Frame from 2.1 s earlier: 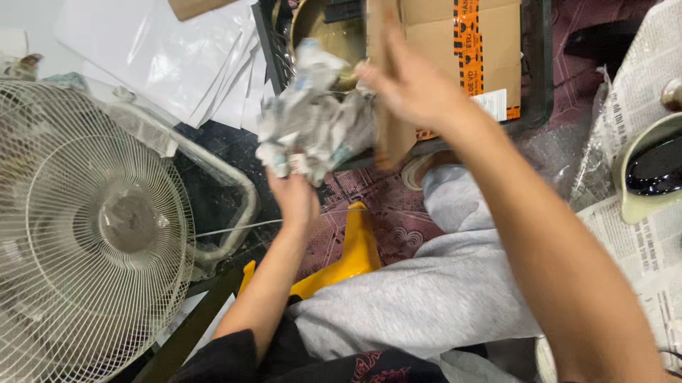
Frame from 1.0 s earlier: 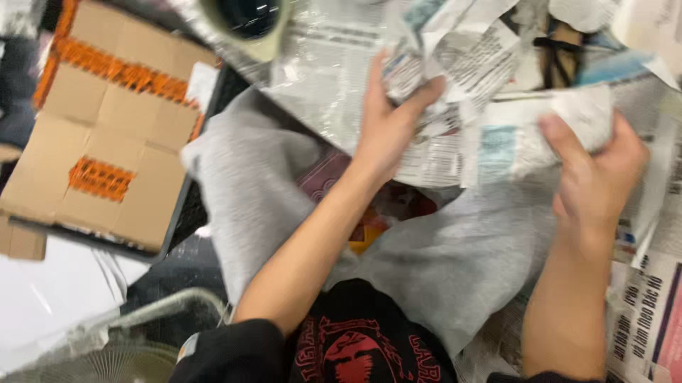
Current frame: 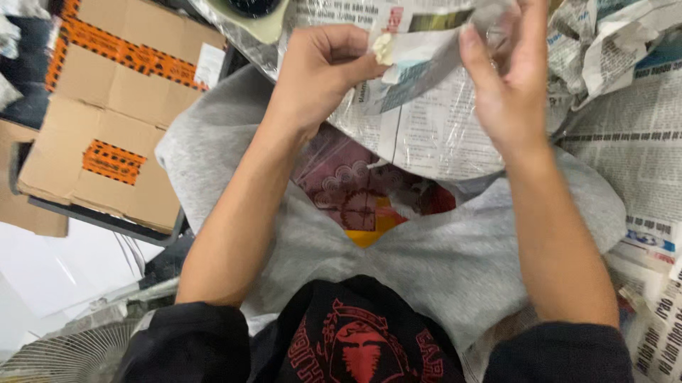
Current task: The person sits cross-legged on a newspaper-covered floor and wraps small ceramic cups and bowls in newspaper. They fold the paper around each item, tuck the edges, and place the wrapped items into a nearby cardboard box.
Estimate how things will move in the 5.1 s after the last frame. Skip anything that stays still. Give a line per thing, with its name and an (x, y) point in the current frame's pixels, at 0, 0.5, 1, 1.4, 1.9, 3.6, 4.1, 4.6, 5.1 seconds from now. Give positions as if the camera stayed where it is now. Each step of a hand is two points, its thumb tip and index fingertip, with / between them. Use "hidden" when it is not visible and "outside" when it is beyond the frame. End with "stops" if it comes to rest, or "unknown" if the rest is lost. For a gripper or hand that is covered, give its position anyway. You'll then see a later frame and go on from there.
newspaper piece with blue column and green photo: (432, 53) (415, 83) (426, 58) (405, 84) (390, 102) (383, 93) (395, 80) (396, 110) (382, 126)
small grey-green ceramic cup: hidden hidden hidden hidden hidden hidden (380, 80) (385, 92) (381, 97)
left hand: (386, 62)/(387, 52) (347, 33)/(350, 28) (413, 76)/(408, 93) (391, 66)/(391, 72) (372, 79)/(361, 78) (343, 88)/(334, 63) (342, 64)/(345, 47) (370, 84)/(373, 62) (355, 76)/(369, 60)
right hand: (456, 51)/outside (475, 86)/(478, 66) (421, 115)/(435, 89) (418, 93)/(415, 87) (440, 69)/(437, 67) unknown

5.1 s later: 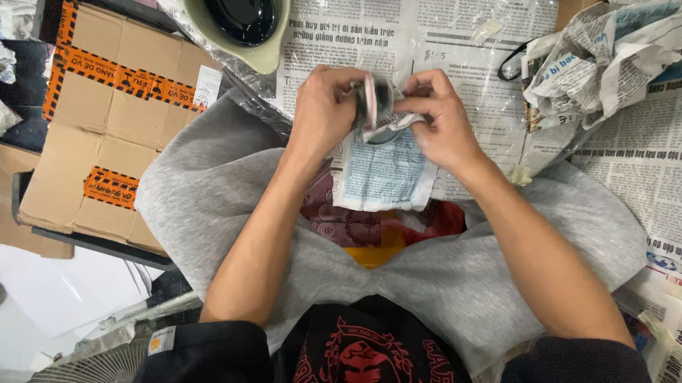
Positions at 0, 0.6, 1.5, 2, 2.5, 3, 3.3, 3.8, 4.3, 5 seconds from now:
newspaper piece with blue column and green photo: (384, 144) (385, 144) (407, 149) (389, 131) (404, 125) (416, 116) (464, 67) (459, 74) (433, 87) (402, 84)
left hand: (352, 94)/(365, 76) (376, 118)/(358, 79) (403, 126)/(426, 74) (385, 128)/(415, 74) (403, 119)/(425, 66) (391, 83)/(423, 75) (438, 133)/(424, 69) (407, 117)/(426, 61) (422, 98)/(401, 70) (401, 98)/(411, 48)
right hand: (415, 125)/(386, 113) (395, 124)/(398, 111) (441, 141)/(456, 109) (419, 180)/(431, 141) (417, 122)/(438, 108) (435, 117)/(431, 86) (482, 69)/(476, 57) (469, 84)/(487, 48) (448, 101)/(449, 69) (393, 130)/(404, 81)

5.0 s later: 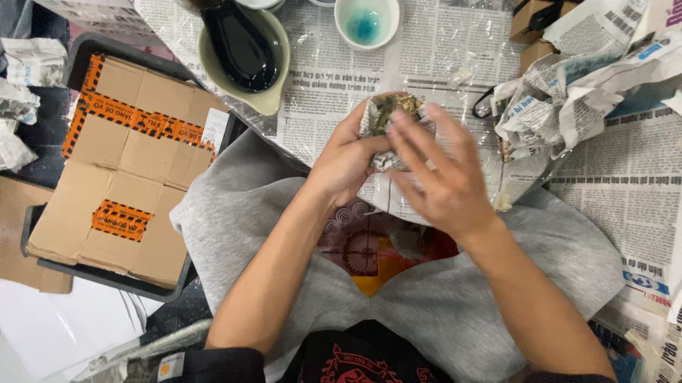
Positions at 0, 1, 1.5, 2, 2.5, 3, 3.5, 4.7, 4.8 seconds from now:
bunch of crumpled newspaper: (565, 104) (565, 104) (565, 104) (565, 104) (565, 104) (677, 93) outside hidden hidden
newspaper piece with blue column and green photo: (394, 130) (413, 5) hidden hidden hidden hidden hidden hidden hidden
black-and-white newspaper piece: hidden hidden hidden hidden hidden hidden (536, 159) (426, 130) (439, 129)
crumpled newspaper piece with blue column: hidden hidden hidden hidden hidden hidden (537, 120) (501, 143) (507, 143)
left hand: (394, 141)/(401, 100) (347, 14)/(374, 23) (417, 56)/(418, 54) (432, 115)/(420, 81) (494, 154)/(500, 123) (529, 197)/(552, 162) (501, 171)/(492, 134) (364, 136)/(333, 69) (378, 134)/(369, 77)
right hand: (387, 169)/(396, 129) (447, 28)/(442, 16) unknown

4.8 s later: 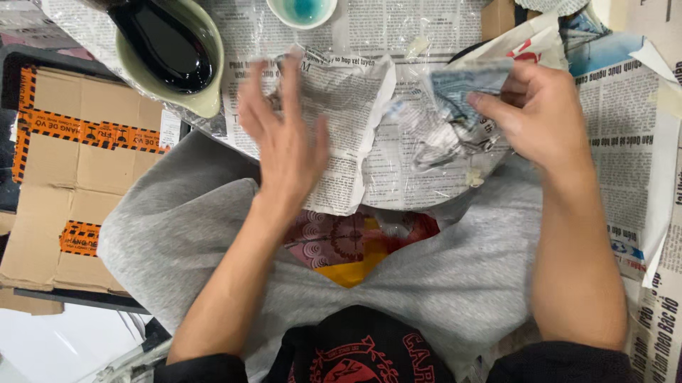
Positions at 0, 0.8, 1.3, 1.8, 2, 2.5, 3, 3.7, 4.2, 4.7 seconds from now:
black-and-white newspaper piece: (332, 122) (326, 103) stops
crumpled newspaper piece with blue column: (460, 112) (382, 128) (424, 95) (356, 83) (344, 78) (334, 82) (294, 72) (340, 84) (388, 127) (390, 130)
left hand: (321, 117)/(291, 58) (375, 133)/(382, 119) (342, 105)/(359, 99) (364, 119)/(368, 103) (351, 102)/(356, 95) (345, 92)/(352, 99) (324, 78)/(334, 82) (356, 99)/(352, 107) (359, 134)/(328, 82) (362, 124)/(356, 109)
right hand: (474, 101)/(478, 76) (421, 138)/(413, 114) (529, 31)/(500, 30) (408, 129)/(401, 114) (404, 146)/(405, 145) (402, 135)/(401, 85) (370, 145)/(377, 117) (387, 158)/(397, 97) (426, 128)/(450, 97) (408, 94)/(421, 46)

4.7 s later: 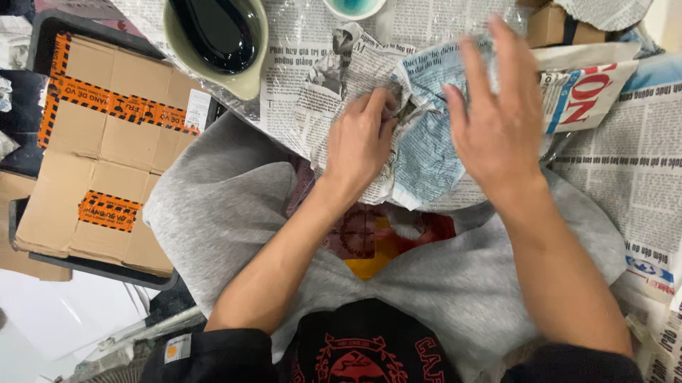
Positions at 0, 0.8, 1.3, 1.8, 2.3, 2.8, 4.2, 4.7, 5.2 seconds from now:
black-and-white newspaper piece: (352, 80) (352, 80) (352, 80) (352, 80) (352, 80) (379, 135) (409, 170) (423, 188) (428, 167)
crumpled newspaper piece with blue column: (432, 128) (451, 118) (451, 118) (451, 118) (451, 118) (451, 118) (486, 162) (468, 206) (489, 204)
left hand: (391, 123)/(387, 107) (410, 158)/(416, 114) (408, 156)/(415, 113) (410, 157)/(408, 100) (330, 146)/(285, 135) (344, 174)/(332, 162) (398, 196)/(394, 177) (410, 206)/(408, 186) (345, 155)/(345, 108)
right hand: (442, 95)/(462, 48) (431, 73)/(449, 16) unknown

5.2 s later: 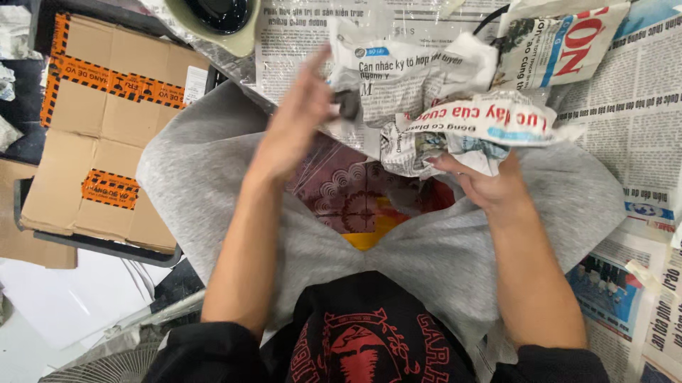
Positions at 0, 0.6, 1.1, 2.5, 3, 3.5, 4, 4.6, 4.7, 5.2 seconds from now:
black-and-white newspaper piece: (405, 77) (391, 99) (368, 113) (372, 135) (393, 126) (406, 125) (398, 135) (402, 148) (400, 148) (401, 140)
crumpled newspaper piece with blue column: (474, 130) (448, 122) (406, 159) (433, 149) (420, 139) (434, 137) (438, 140) (438, 154) (434, 153) (432, 147)
left hand: (328, 91)/(328, 51) (386, 139)/(392, 125) (377, 127)/(386, 125) (356, 174)/(370, 150) (375, 152)/(390, 127) (381, 159)/(398, 127) (373, 149)/(383, 147) (379, 159)/(400, 123) (380, 161)/(414, 129) (414, 164)/(419, 128)
right hand: (439, 162)/(449, 117) (416, 145)/(418, 122) (398, 180)/(401, 135) (419, 175)/(416, 152) (424, 140)/(419, 121) (434, 139)/(418, 137) (443, 136)/(425, 122) (443, 133)/(440, 143) (443, 127)/(440, 141) (455, 129)/(434, 117)

